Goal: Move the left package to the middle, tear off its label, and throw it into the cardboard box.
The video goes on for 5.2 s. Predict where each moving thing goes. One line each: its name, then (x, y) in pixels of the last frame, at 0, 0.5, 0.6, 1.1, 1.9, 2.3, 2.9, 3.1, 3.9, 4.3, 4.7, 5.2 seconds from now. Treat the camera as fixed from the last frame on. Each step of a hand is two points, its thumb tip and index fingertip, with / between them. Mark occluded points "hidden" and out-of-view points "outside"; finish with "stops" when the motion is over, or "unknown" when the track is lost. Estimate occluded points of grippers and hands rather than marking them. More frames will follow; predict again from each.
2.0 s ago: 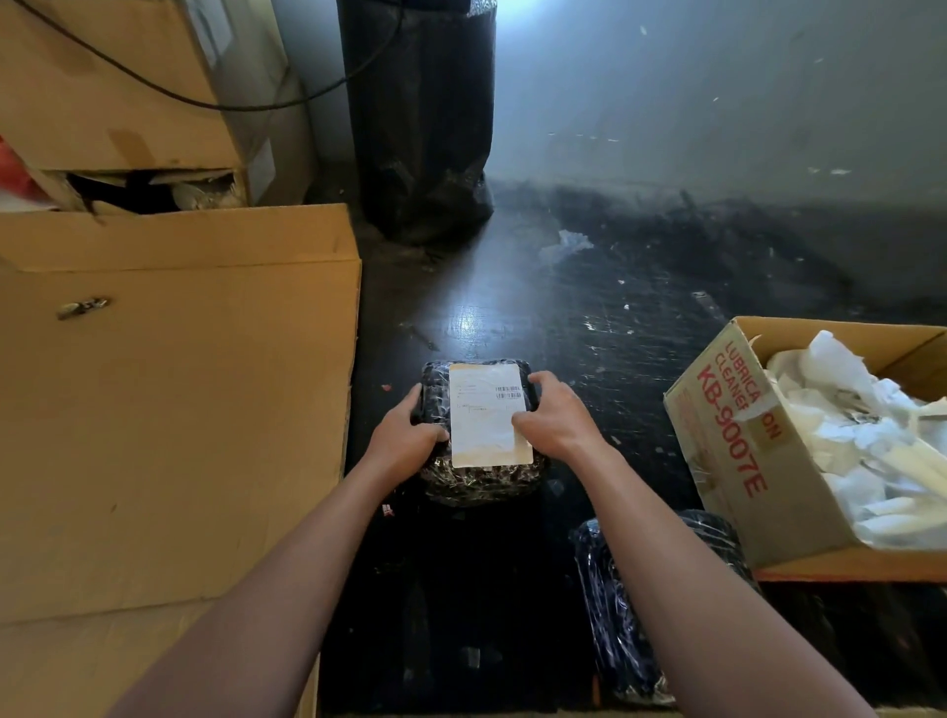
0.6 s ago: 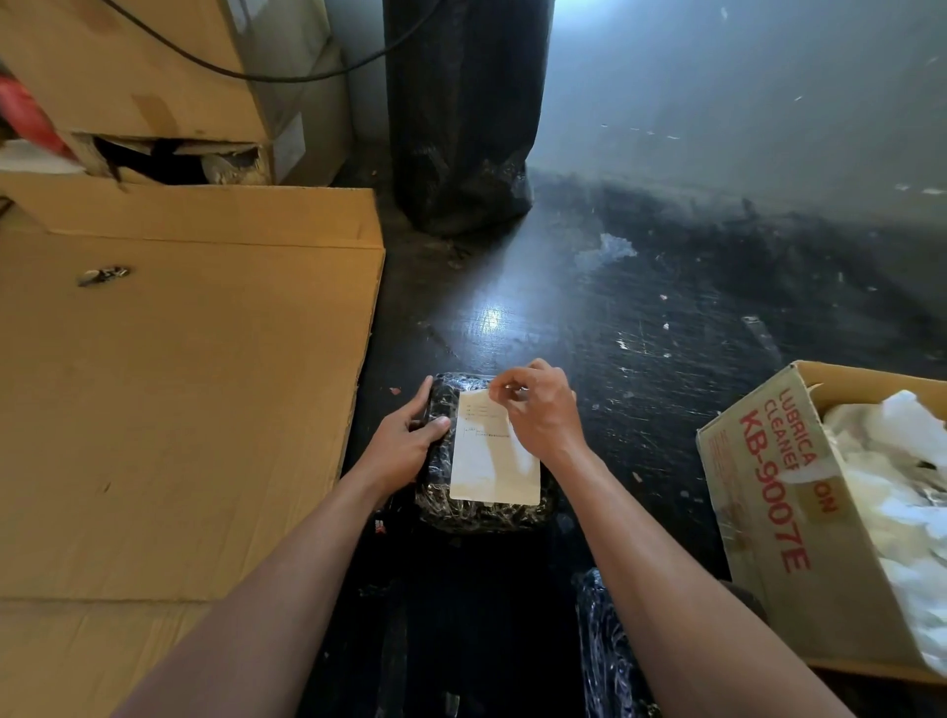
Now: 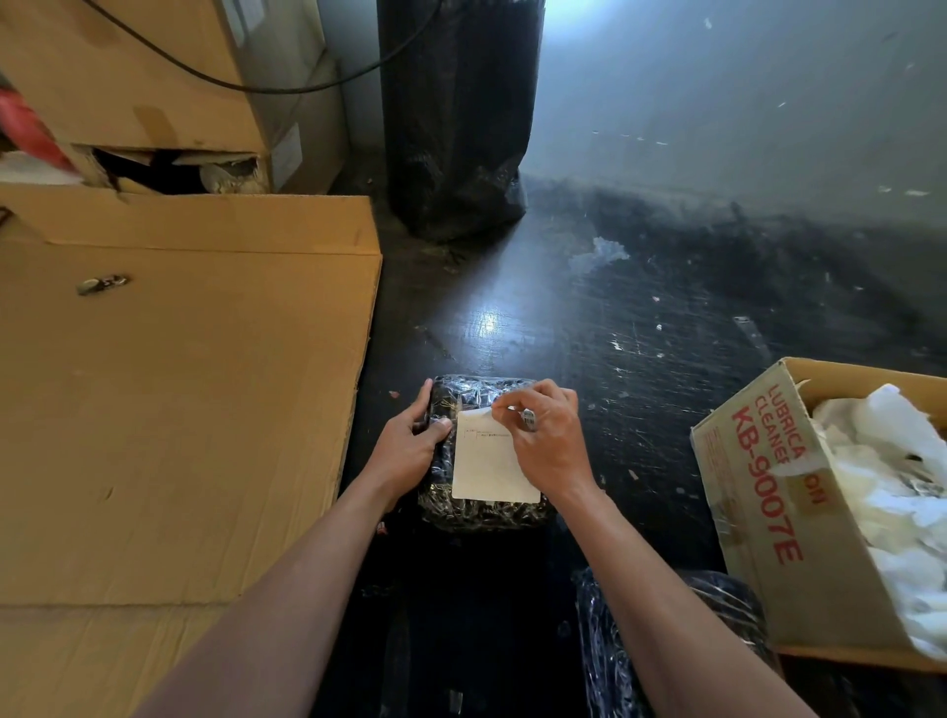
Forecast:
black plastic-wrapped package: (485, 449) (486, 450) (486, 451) (485, 450) (486, 450) (487, 451) (486, 453) (485, 452) (492, 457) (490, 462) (497, 467) (497, 467)
white paper label: (491, 456) (489, 458) (490, 459) (486, 464) (492, 478) (491, 483) (495, 488) (494, 487) (529, 433) (572, 444) (733, 489) outside
left hand: (449, 419)/(431, 376) (450, 420)/(432, 377) (450, 420)/(432, 379) (450, 418)/(430, 377) (451, 417)/(432, 376) (451, 417)/(432, 376) (454, 446)/(428, 397) (454, 442)/(425, 395) (457, 443)/(432, 395) (465, 438)/(430, 395) (584, 433)/(561, 385) (904, 490)/(850, 456)
right hand: (495, 411)/(492, 408) (494, 416)/(493, 411) (491, 414)/(490, 405) (492, 430)/(489, 422) (502, 459)/(500, 449) (499, 462)/(500, 453) (504, 449)/(505, 439) (505, 456)/(505, 447) (559, 404)/(548, 385) (601, 427)/(613, 354) (786, 482)/(775, 477) outside

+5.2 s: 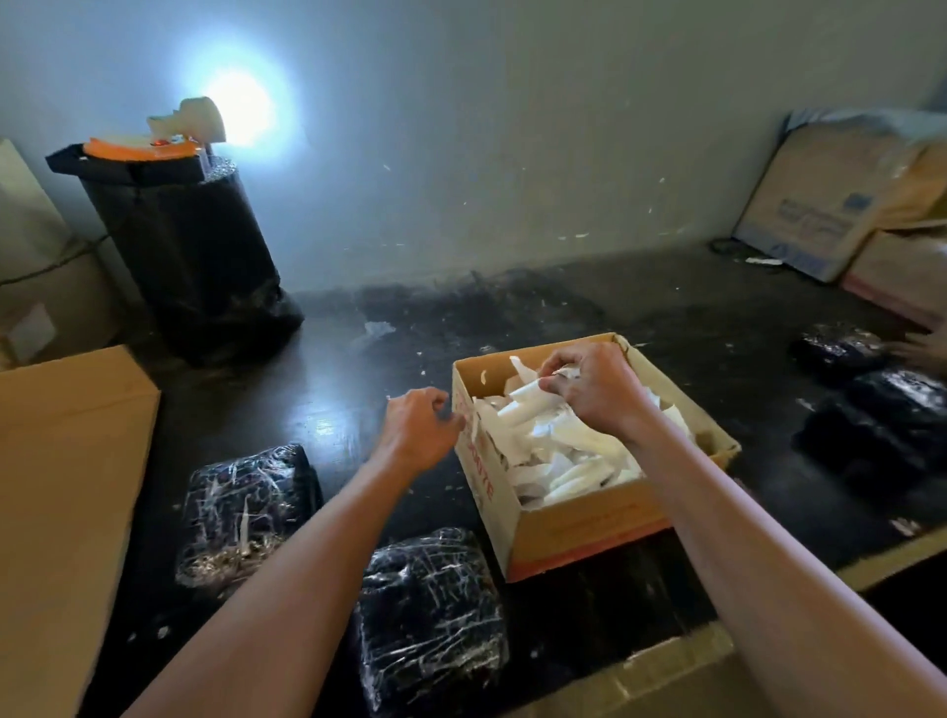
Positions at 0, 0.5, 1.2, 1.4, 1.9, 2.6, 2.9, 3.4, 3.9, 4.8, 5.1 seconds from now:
black plastic-wrapped package: (244, 514) (244, 514) (244, 514) (244, 514) (244, 514) (244, 514) (249, 513) (255, 518) (241, 557) (271, 696) (271, 707)
white paper label: (530, 404) (554, 415) (567, 456) stops
left hand: (468, 411)/(451, 404) (513, 437)/(495, 407) (505, 440)/(480, 411) (504, 438)/(481, 410) (460, 429)/(435, 415) (217, 499)/(205, 478) (204, 514)/(182, 499) (201, 522)/(189, 492) (176, 563)/(163, 522) (189, 705)/(181, 665) (176, 589)/(172, 573)
right hand: (535, 381)/(535, 379) (564, 397)/(566, 390) (545, 402)/(558, 397) (546, 403)/(550, 399) (484, 406)/(483, 397) (300, 483)/(310, 471) (279, 497)/(298, 473) (283, 497)/(296, 474) (262, 538)/(278, 510) (285, 657)/(300, 619) (271, 559)/(283, 537)

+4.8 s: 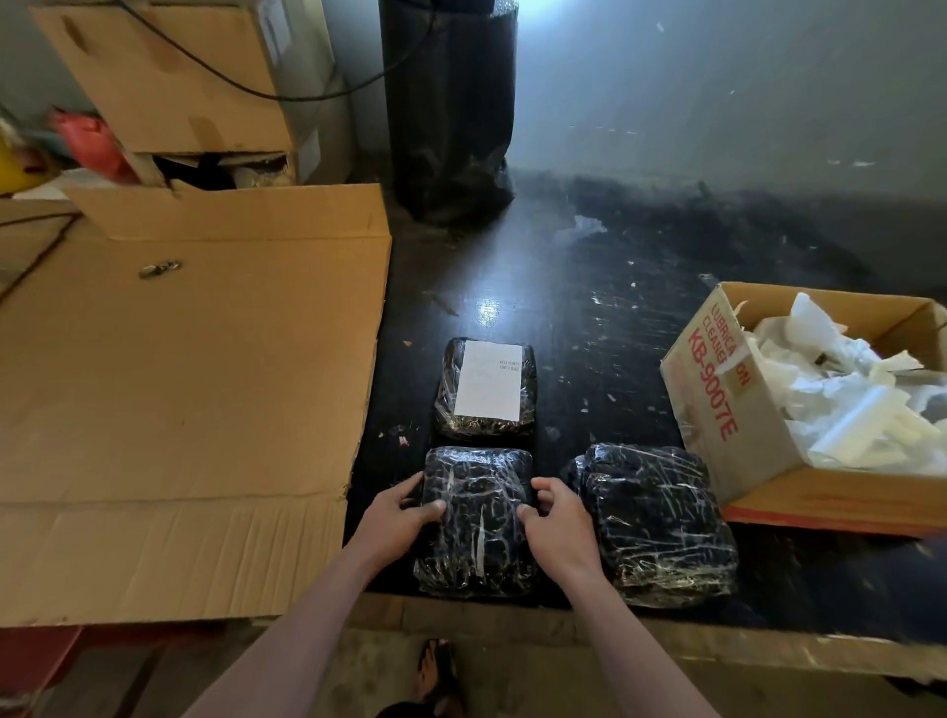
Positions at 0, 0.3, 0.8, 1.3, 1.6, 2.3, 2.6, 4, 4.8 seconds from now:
left hand: (445, 505)/(429, 472) (434, 413)/(423, 398) (454, 375)/(445, 344) (454, 367)/(450, 335) (453, 365)/(448, 332) (455, 365)/(449, 332) (458, 364)/(446, 332) stops
right hand: (524, 501)/(532, 476) (514, 417)/(520, 401) (513, 378)/(518, 360) (492, 343)/(489, 344) (490, 345)/(487, 342) (496, 344)/(487, 342) (486, 346)/(484, 340) (490, 352)/(484, 348) (495, 347)/(495, 310)

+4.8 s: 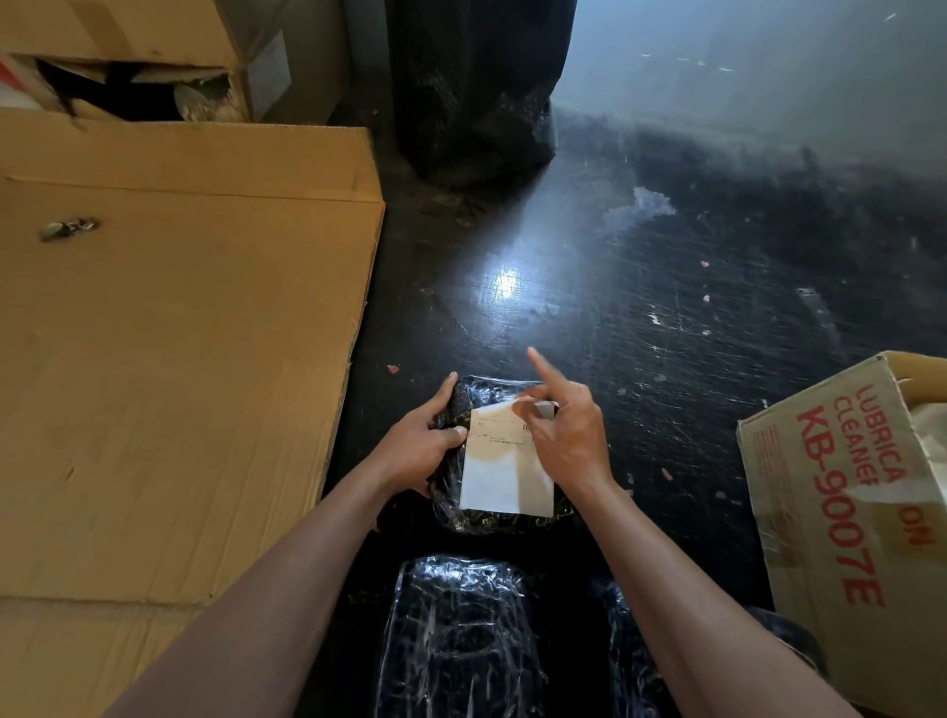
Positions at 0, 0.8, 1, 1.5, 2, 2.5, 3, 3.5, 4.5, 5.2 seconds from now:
white paper label: (505, 460) (501, 462) (497, 463) (499, 466) (507, 469) (518, 475) (518, 475) (524, 486) (528, 491) (549, 450)
left hand: (464, 426)/(455, 365) (463, 424)/(455, 368) (465, 426)/(454, 371) (466, 427)/(454, 373) (464, 423)/(450, 372) (475, 419)/(456, 370) (472, 437)/(453, 389) (475, 436)/(453, 389) (481, 436)/(455, 394) (494, 447)/(469, 388)
right hand: (514, 403)/(519, 351) (498, 415)/(500, 407) (498, 419)/(501, 412) (503, 433)/(507, 431) (511, 450)/(516, 444) (527, 438)/(528, 432) (526, 432)/(524, 425) (537, 449)/(534, 438) (547, 457)/(541, 446) (583, 395)/(580, 371)

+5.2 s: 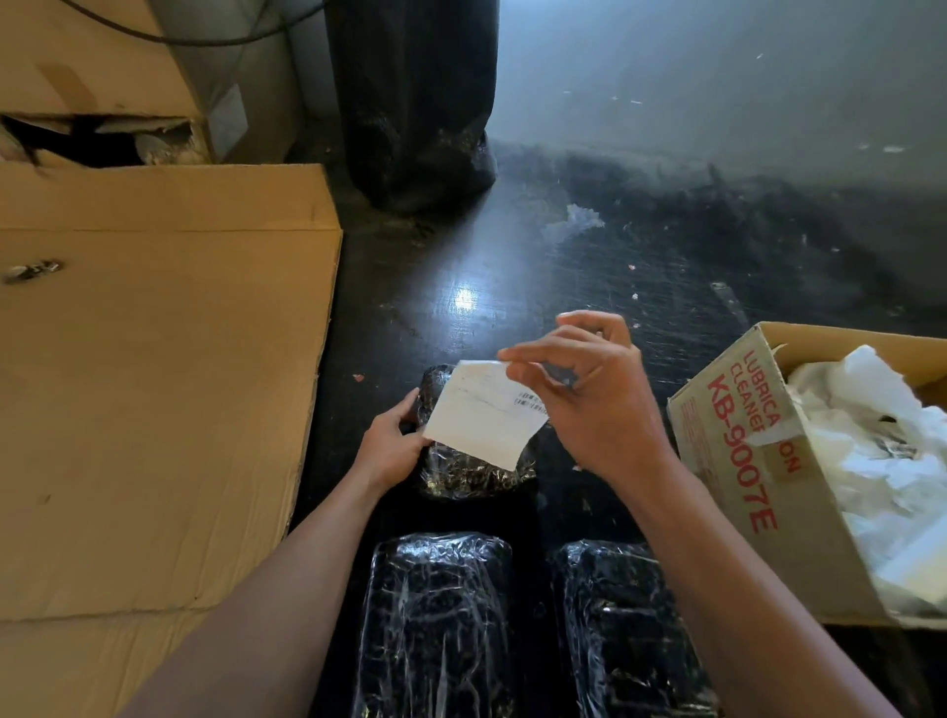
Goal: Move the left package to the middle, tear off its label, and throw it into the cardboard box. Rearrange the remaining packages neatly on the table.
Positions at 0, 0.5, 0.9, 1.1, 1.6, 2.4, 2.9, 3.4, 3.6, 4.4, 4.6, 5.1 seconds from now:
white paper label: (485, 413) (505, 413) (626, 388) (749, 413) (922, 400) (927, 427) (910, 408) outside (921, 378) stops
left hand: (452, 433)/(429, 387) (442, 418)/(414, 390) (542, 371)/(525, 329) (663, 362)/(641, 311) (900, 429)/(856, 383) (826, 449)/(807, 393) (817, 449)/(802, 391) (820, 446)/(797, 388) (819, 445)/(792, 386) (782, 440)/(727, 401) (678, 425)/(625, 401) (449, 434)/(428, 436)
right hand: (508, 365)/(503, 345) (529, 365)/(530, 337) (701, 357)/(690, 352) (865, 382)/(856, 393) outside outside outside outside outside (914, 447)/(900, 414) (787, 425)/(776, 401) (551, 433)/(569, 435)

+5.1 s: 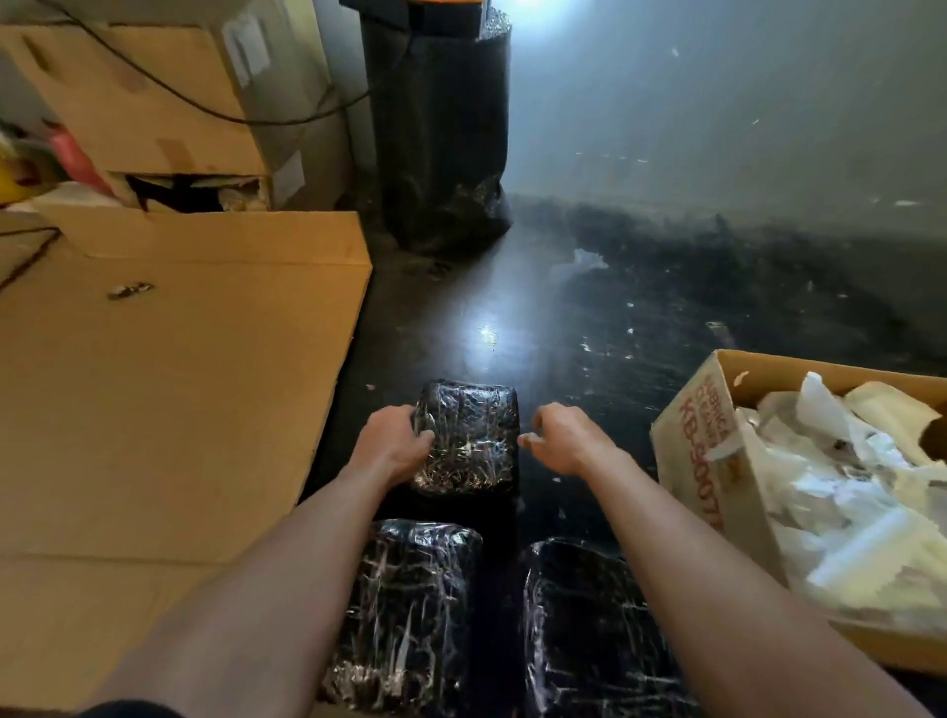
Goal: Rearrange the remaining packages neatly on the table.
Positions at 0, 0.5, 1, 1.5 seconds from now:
black plastic-wrapped package: (466, 437) (461, 438) (435, 469) (404, 588)
left hand: (433, 432)/(418, 434) (422, 451)/(430, 426) (390, 486)/(376, 441) (343, 627)/(340, 549)
right hand: (522, 437)/(540, 441) (482, 452)/(506, 431) (462, 495)/(485, 480) (435, 653)/(476, 598)

